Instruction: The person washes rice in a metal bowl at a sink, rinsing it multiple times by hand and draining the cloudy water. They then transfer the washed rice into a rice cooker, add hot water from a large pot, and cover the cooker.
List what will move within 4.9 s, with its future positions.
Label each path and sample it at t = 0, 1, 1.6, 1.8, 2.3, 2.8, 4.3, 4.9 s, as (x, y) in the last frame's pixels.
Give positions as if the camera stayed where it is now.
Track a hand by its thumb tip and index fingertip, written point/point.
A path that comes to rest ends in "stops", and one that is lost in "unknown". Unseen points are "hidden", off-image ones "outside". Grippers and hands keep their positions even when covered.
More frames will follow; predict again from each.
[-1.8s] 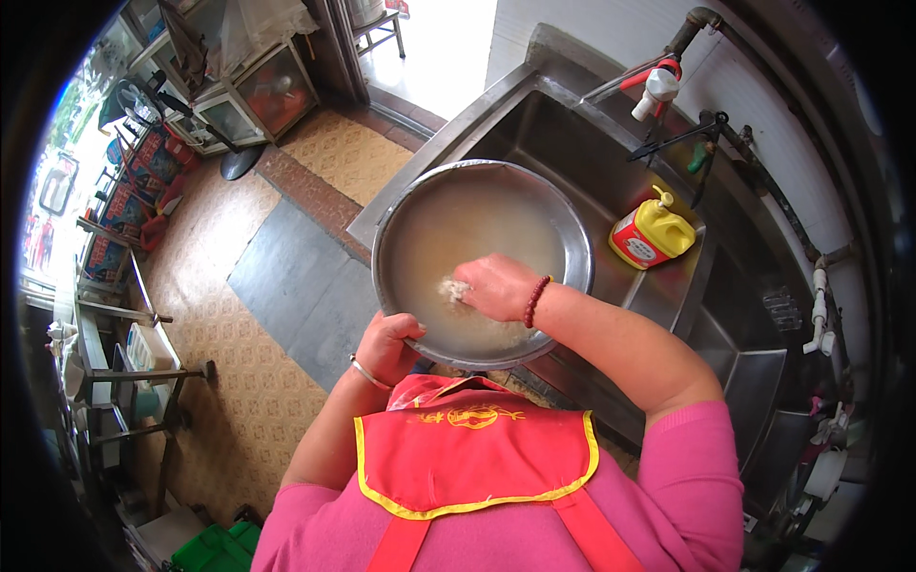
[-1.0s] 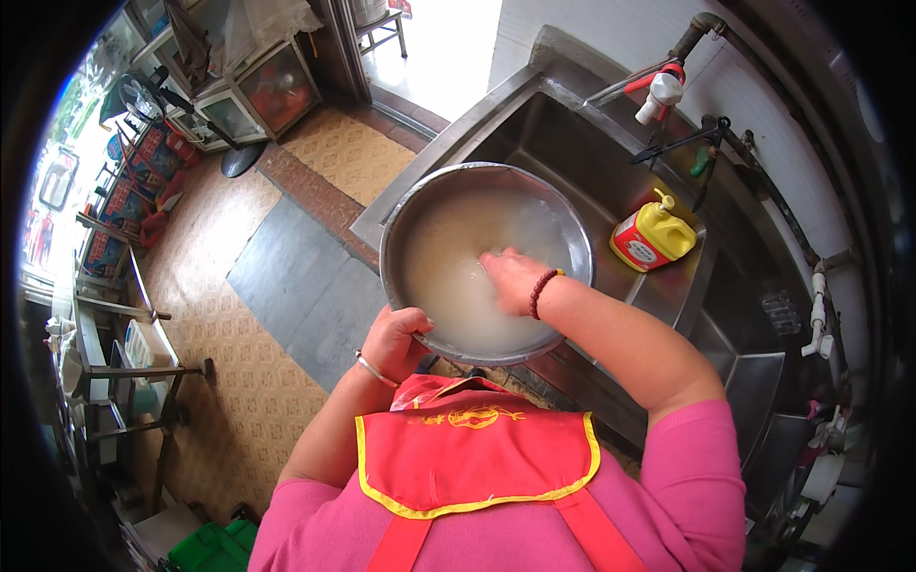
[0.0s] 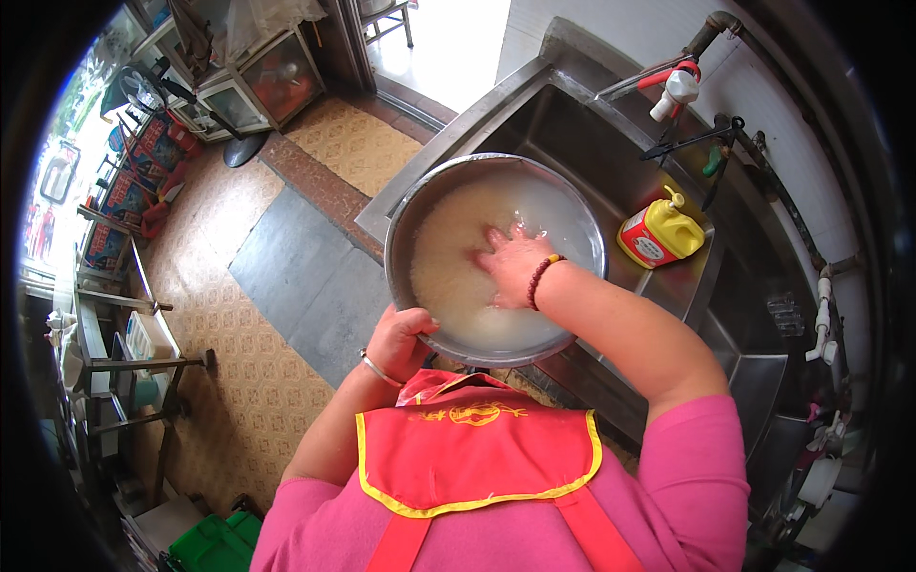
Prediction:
left hand: (428, 322)/(443, 296) (427, 322)/(442, 300) (428, 319)/(443, 298) (428, 318)/(441, 299) (429, 320)/(444, 297) (426, 319)/(440, 301) (427, 316)/(415, 324) (422, 304)/(426, 308)
right hand: (496, 303)/(472, 254) (471, 269)/(451, 245) (511, 305)/(487, 285) (470, 307)/(442, 291) (523, 293)/(509, 287) (509, 272)/(507, 273) (578, 269)/(585, 236) (575, 268)/(578, 238)

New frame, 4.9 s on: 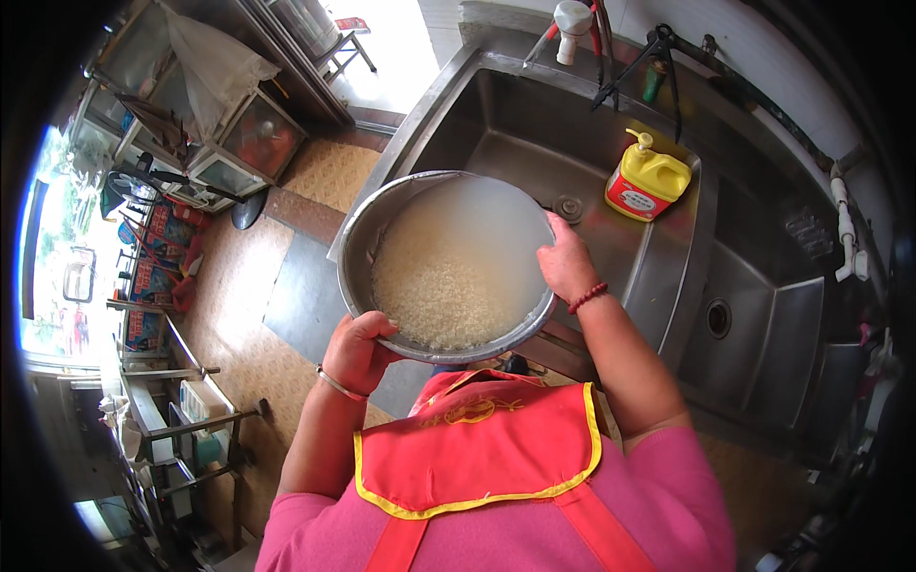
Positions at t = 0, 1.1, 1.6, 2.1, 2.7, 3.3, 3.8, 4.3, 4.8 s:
large metal bowl: (449, 266) (452, 258) (454, 255) (456, 253) (459, 250) (459, 248) (461, 247) stops
left hand: (385, 320)/(390, 322) (389, 298)/(408, 299) (384, 287)/(405, 287) (387, 278)/(409, 282) (391, 270)/(412, 277) (392, 262)/(410, 267) (393, 254)/(413, 261) (395, 248)/(412, 257) (398, 242)/(413, 253)
right hand: (546, 245)/(544, 213) (547, 247)/(546, 216) (549, 249)/(548, 220) (548, 251)/(549, 223) (546, 255)/(551, 228) (545, 256)/(548, 230) (543, 257)/(545, 236) stops

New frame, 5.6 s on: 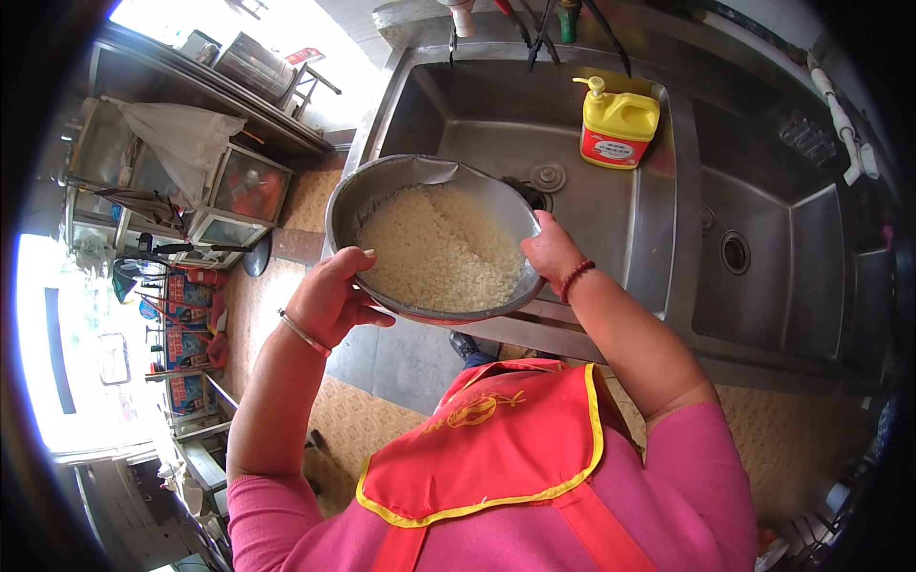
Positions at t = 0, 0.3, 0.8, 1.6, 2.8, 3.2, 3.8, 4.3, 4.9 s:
large metal bowl: (437, 239) (437, 236) (438, 234) (442, 232) (442, 227) (439, 232) (407, 271) (415, 271) (419, 259)
left hand: (367, 253)/(387, 259) (367, 248)/(387, 255) (368, 243)/(387, 252) (372, 235)/(391, 247) (375, 221)/(390, 237) (367, 241)/(384, 252) (352, 336)/(358, 324) (363, 339)/(381, 329) (349, 303)/(343, 305)
right hand: (524, 244)/(528, 214) (524, 245)/(528, 217) (522, 248)/(528, 219) (524, 251)/(530, 220) (521, 254)/(525, 231) (525, 252)/(533, 225) (500, 251)/(505, 216) (591, 175)/(586, 152) (610, 444)/(610, 444)

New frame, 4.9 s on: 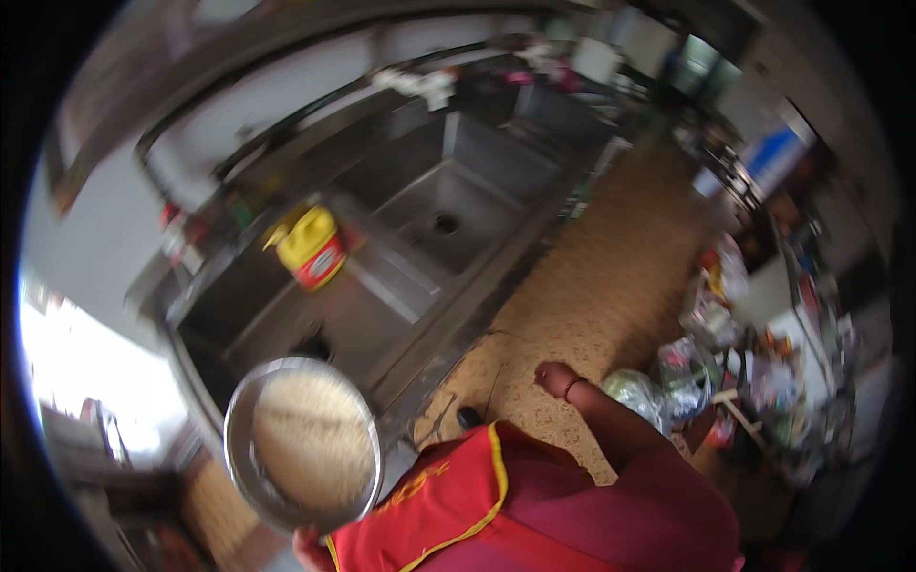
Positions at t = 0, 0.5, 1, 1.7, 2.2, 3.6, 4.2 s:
large metal bowl: (303, 445) (395, 295) (584, 198) (675, 180) (691, 165) (735, 170) (761, 195)
left hand: (306, 521)/(305, 527) (378, 380)/(367, 353) (564, 213)/(563, 206) (654, 167)/(658, 176) (678, 154)/(678, 159) (725, 156)/(724, 160) (753, 175)/(754, 182)
right hand: (538, 379)/(539, 381) (600, 404)/(600, 412) (632, 307)/(630, 310) (646, 381)/(642, 392) (703, 263)/(701, 267) (710, 243)/(706, 246) (753, 219)/(752, 223)

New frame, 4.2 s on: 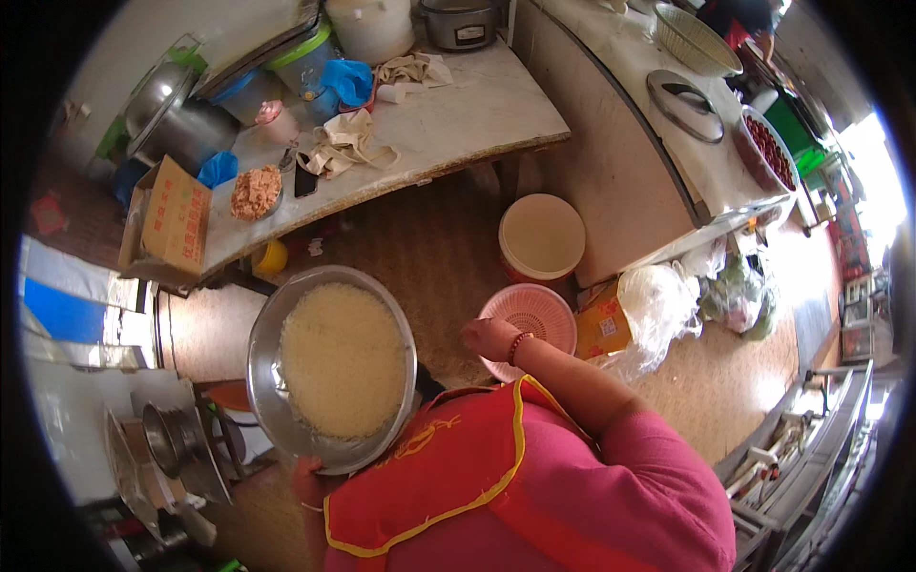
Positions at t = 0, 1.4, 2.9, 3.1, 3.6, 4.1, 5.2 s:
large metal bowl: (332, 369) (359, 76) outside outside outside outside outside
left hand: (316, 464)/(326, 440) (298, 110)/(314, 102) outside outside outside outside outside
right hand: (470, 343)/(468, 336) (402, 81)/(422, 72) (438, 3)/(423, 3) (435, 6)/(420, 3) (431, 8)/(414, 4) (426, 6)/(408, 4) (461, 37)/(453, 37)

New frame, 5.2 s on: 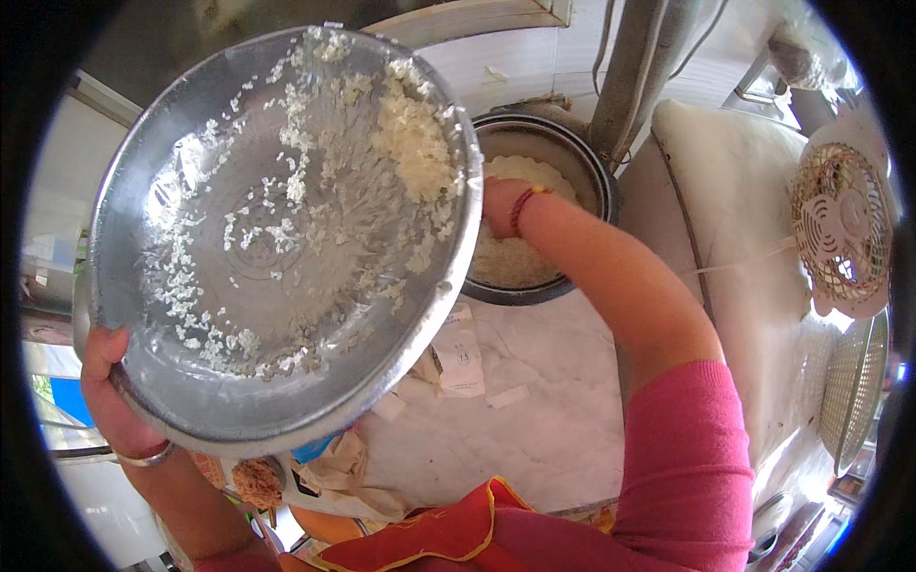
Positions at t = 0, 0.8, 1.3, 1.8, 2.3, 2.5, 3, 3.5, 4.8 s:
large metal bowl: (283, 240) (292, 245) (270, 235) (424, 174) (454, 151) (458, 158) (440, 160) (440, 163) (428, 152)
left hand: (116, 331)/(138, 305) (114, 331)/(147, 293) (142, 321)/(146, 248) (330, 208)/(325, 111) (348, 189)/(349, 90) (358, 188)/(370, 88) (326, 205)/(335, 93) (321, 220)/(329, 100) (308, 217)/(311, 98)
right hand: (502, 229)/(486, 213) (475, 217)/(466, 210) (515, 204)/(516, 202) (483, 84)/(489, 86) (391, 230)/(384, 220) (435, 179)/(437, 173) (462, 107)/(465, 97) (441, 100)/(448, 89) (405, 209)/(405, 202)

